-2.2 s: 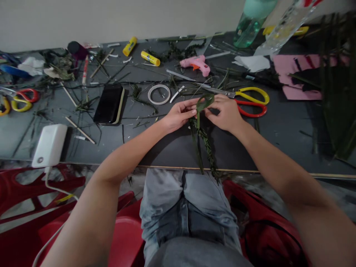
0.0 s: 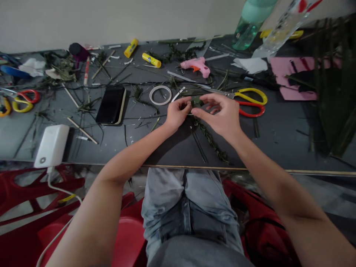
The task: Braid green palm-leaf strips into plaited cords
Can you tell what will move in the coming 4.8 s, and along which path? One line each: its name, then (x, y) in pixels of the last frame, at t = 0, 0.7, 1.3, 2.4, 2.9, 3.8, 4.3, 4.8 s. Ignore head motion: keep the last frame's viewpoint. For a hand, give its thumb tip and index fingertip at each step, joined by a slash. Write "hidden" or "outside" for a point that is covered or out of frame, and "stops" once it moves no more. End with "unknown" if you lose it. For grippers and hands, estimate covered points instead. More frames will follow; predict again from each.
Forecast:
left hand: (192, 104)/(194, 99) (197, 101)/(198, 100) (195, 96)/(198, 94) (195, 102)/(196, 100) (196, 101)/(197, 97) (200, 106)/(201, 103) stops
right hand: (191, 109)/(198, 100) (211, 82)/(201, 86) (214, 86)/(211, 95) (197, 95)/(197, 96) (209, 98)/(204, 80) (208, 101)/(202, 86) (201, 103)/(197, 92) (202, 95)/(205, 83)

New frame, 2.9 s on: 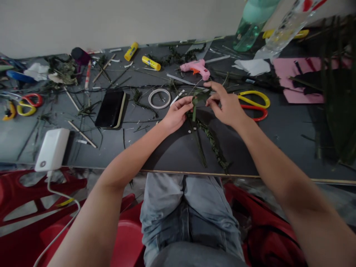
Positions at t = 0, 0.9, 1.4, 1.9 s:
left hand: (194, 104)/(195, 101) (199, 109)/(200, 107) stops
right hand: (208, 102)/(203, 83) (207, 104)/(201, 89) (200, 107)/(196, 96) (200, 99)/(203, 87)

